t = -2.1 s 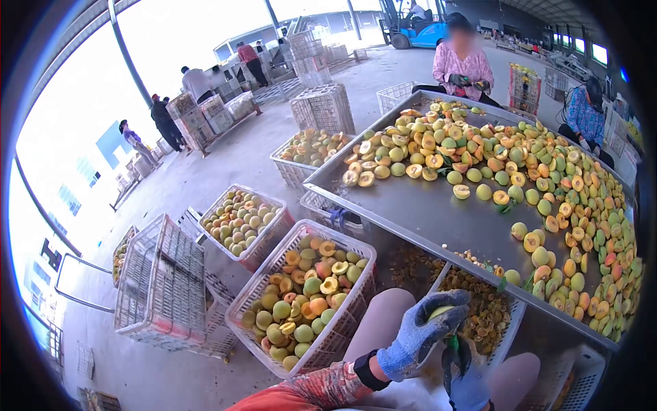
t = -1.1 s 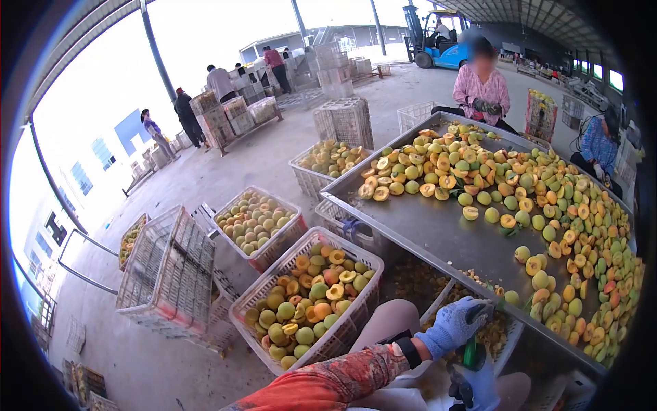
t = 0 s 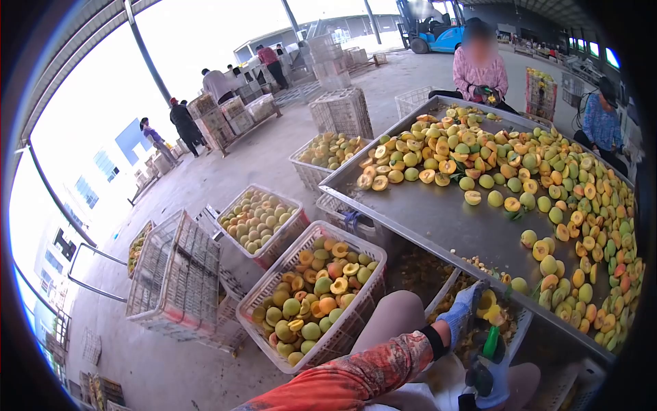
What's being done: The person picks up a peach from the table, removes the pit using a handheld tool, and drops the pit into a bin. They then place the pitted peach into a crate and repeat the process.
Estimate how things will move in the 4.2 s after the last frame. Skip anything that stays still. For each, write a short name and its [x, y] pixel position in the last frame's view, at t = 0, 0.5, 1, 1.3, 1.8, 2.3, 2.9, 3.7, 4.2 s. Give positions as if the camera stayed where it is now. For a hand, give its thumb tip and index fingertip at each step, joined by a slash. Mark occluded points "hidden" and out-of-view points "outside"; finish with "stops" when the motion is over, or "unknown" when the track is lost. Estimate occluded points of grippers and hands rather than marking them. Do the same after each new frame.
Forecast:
green-handled pitting tool: [492, 340] [488, 333] [499, 329] [437, 327] [425, 326] [438, 322] [497, 332] [508, 343] [468, 335]
yellow-green peach half: [487, 304] [487, 312] [424, 299] [432, 306] [415, 307] [383, 293] hidden hidden hidden
orange-fleshed peach half: [540, 250] [540, 250] [540, 250] [540, 250] [540, 250] [540, 250] [540, 250] [492, 270] [468, 318]
left hand: [487, 287]/[492, 289] [487, 305]/[491, 307] [425, 282]/[440, 283] [442, 311]/[448, 290] [418, 290]/[434, 292] [377, 284]/[380, 278] [430, 254]/[429, 240] [498, 267]/[504, 256] [482, 311]/[489, 302]
right hand: [488, 355]/[484, 345] [493, 336]/[503, 319] [485, 342]/[500, 333] [424, 340]/[439, 328] [419, 333]/[431, 325] [420, 332]/[429, 324] [485, 341]/[491, 330] [500, 354]/[513, 342] [462, 349]/[472, 340]

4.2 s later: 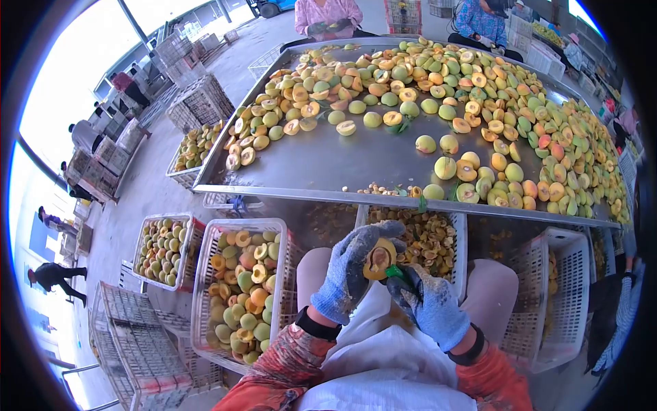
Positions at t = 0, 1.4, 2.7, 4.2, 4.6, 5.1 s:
green-handled pitting tool: [394, 272] [391, 273] [391, 295] [381, 290] [391, 288] [388, 280]
left hand: [388, 247]/[396, 231] [361, 241]/[378, 231] [378, 252]/[379, 240] [380, 238]/[379, 246] [391, 251]/[387, 250] [384, 233]/[382, 237]
right hand: [395, 290]/[402, 275] [388, 288]/[399, 278] [384, 293]/[385, 296] [378, 312]/[370, 295] [391, 299]/[375, 301] [402, 281]/[381, 293]

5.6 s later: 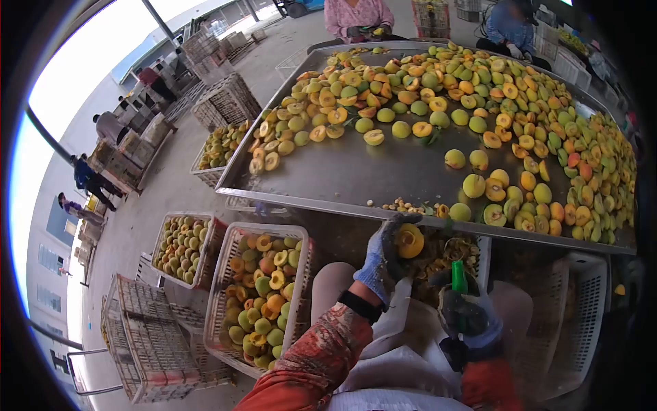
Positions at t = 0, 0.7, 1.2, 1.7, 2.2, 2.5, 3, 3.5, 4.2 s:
green-handled pitting tool: [458, 275] [458, 259] [443, 270] [424, 274] [445, 266] [460, 263] [407, 294] [390, 296] [486, 290]
orange-fleshed peach half: [409, 240] [400, 256] [393, 267] [399, 269] [405, 270] [408, 271] [394, 280] [319, 278] hidden
left hand: [419, 234]/[416, 219] [437, 260]/[440, 248] [392, 257]/[401, 247] [412, 270]/[419, 257] [429, 278]/[434, 266] [421, 267]/[423, 251] [390, 253]/[411, 253] [318, 267]/[327, 260] [471, 213]/[463, 198]
right hand: [456, 289]/[443, 279] [442, 276]/[445, 256] [437, 283]/[441, 269] [408, 292]/[423, 262] [433, 282]/[446, 261] [450, 278]/[464, 257] [415, 307]/[418, 285] [374, 312]/[383, 298] [477, 300]/[488, 283]

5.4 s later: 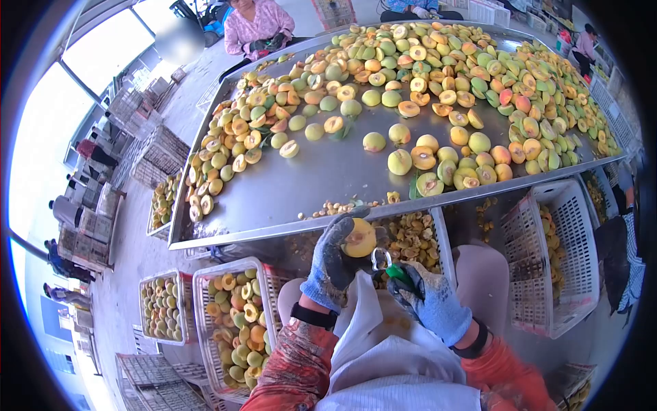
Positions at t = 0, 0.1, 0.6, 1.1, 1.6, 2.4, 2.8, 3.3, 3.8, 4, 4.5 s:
green-handled pitting tool: [394, 270] [375, 277] [355, 317] [360, 303] [374, 310] [386, 278] [393, 260] [401, 251] [389, 250] [382, 255] [423, 250]
green-skinned peach half: [358, 237] [353, 260] [339, 302] [344, 293] [364, 283] [374, 255] [380, 238] [370, 240] [368, 260] [367, 267] [339, 263]
left hand: [347, 225]/[363, 215] [337, 245]/[356, 233] [323, 287]/[342, 271] [333, 280]/[344, 265] [358, 260]/[363, 257] [370, 225]/[384, 234] [379, 210]/[394, 220] [373, 244]/[373, 227] [369, 256]/[370, 239] [366, 256]/[373, 244] [332, 249]/[346, 239]
right hand: [397, 288]/[400, 270] [380, 296]/[384, 276] [355, 333]/[361, 317] [364, 320]/[366, 306] [366, 341]/[367, 321] [381, 301]/[370, 285] [394, 279]/[373, 274] [398, 261]/[394, 256] [370, 262]/[380, 253] [367, 269]/[377, 253] [410, 260]/[409, 245]

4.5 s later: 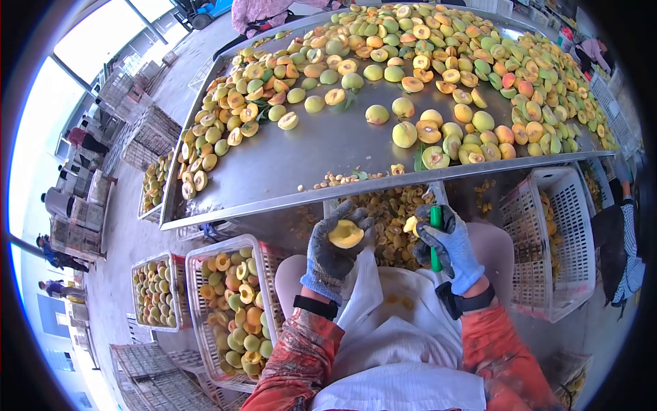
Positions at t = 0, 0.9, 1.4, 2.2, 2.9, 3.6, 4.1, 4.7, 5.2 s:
green-handled pitting tool: [435, 220] [359, 273] [383, 253] [467, 180] [398, 177] [418, 206] [411, 270] [370, 282] [375, 281]
green-skinned peach half: [346, 234] [337, 252] hidden hidden hidden hidden hidden hidden hidden
yellow peach half: [403, 134] [403, 134] [403, 134] [421, 155] [333, 169] hidden hidden hidden hidden
yellow peach half with pit: [410, 134] [410, 134] [410, 134] [427, 155] [374, 153] [393, 178] [380, 248] [327, 272] [324, 272]
left hand: [340, 219]/[354, 208] [309, 220]/[343, 218] [245, 252]/[247, 250] [423, 172]/[418, 129] [337, 161]/[335, 140] [222, 280]/[213, 269] [385, 264]/[380, 223] [323, 274]/[329, 245] [307, 263]/[327, 248]
right hand: [422, 230]/[421, 216] [353, 273]/[350, 280] [375, 268]/[380, 262] [452, 187]/[450, 174] [392, 142]/[377, 151] [420, 166]/[382, 177] [398, 233]/[385, 238] [371, 299]/[371, 261] [375, 301]/[371, 269]

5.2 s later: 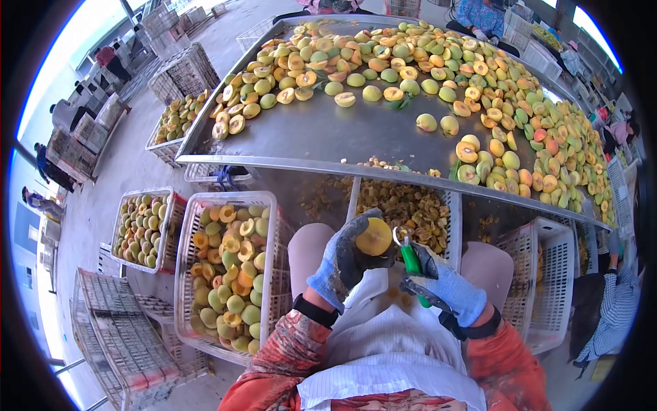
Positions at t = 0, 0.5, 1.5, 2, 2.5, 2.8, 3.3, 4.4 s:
green-handled pitting tool: [410, 259] [404, 253] [394, 241] [403, 257] [455, 217] [450, 226] [459, 238] [426, 237]
yellow peach half with pit: [373, 236] [378, 245] [379, 220] [403, 229] [329, 216] hidden hidden hidden
greenish peach half with red pit: [467, 175] [467, 175] [467, 175] [467, 175] [467, 175] [467, 175] [467, 175] [395, 218]
left hand: [364, 221]/[378, 215] [380, 235]/[384, 222] [379, 204]/[378, 196] [401, 214]/[406, 207] [314, 197]/[330, 197] [237, 308]/[231, 300] [424, 165]/[414, 162] [393, 200]/[402, 191]
right hand: [407, 277]/[407, 248] [412, 267]/[410, 236] [399, 262]/[402, 235] [398, 280]/[396, 255] [439, 244]/[434, 224] [442, 238]/[452, 221] [455, 249]/[462, 235] [431, 254]/[440, 225]

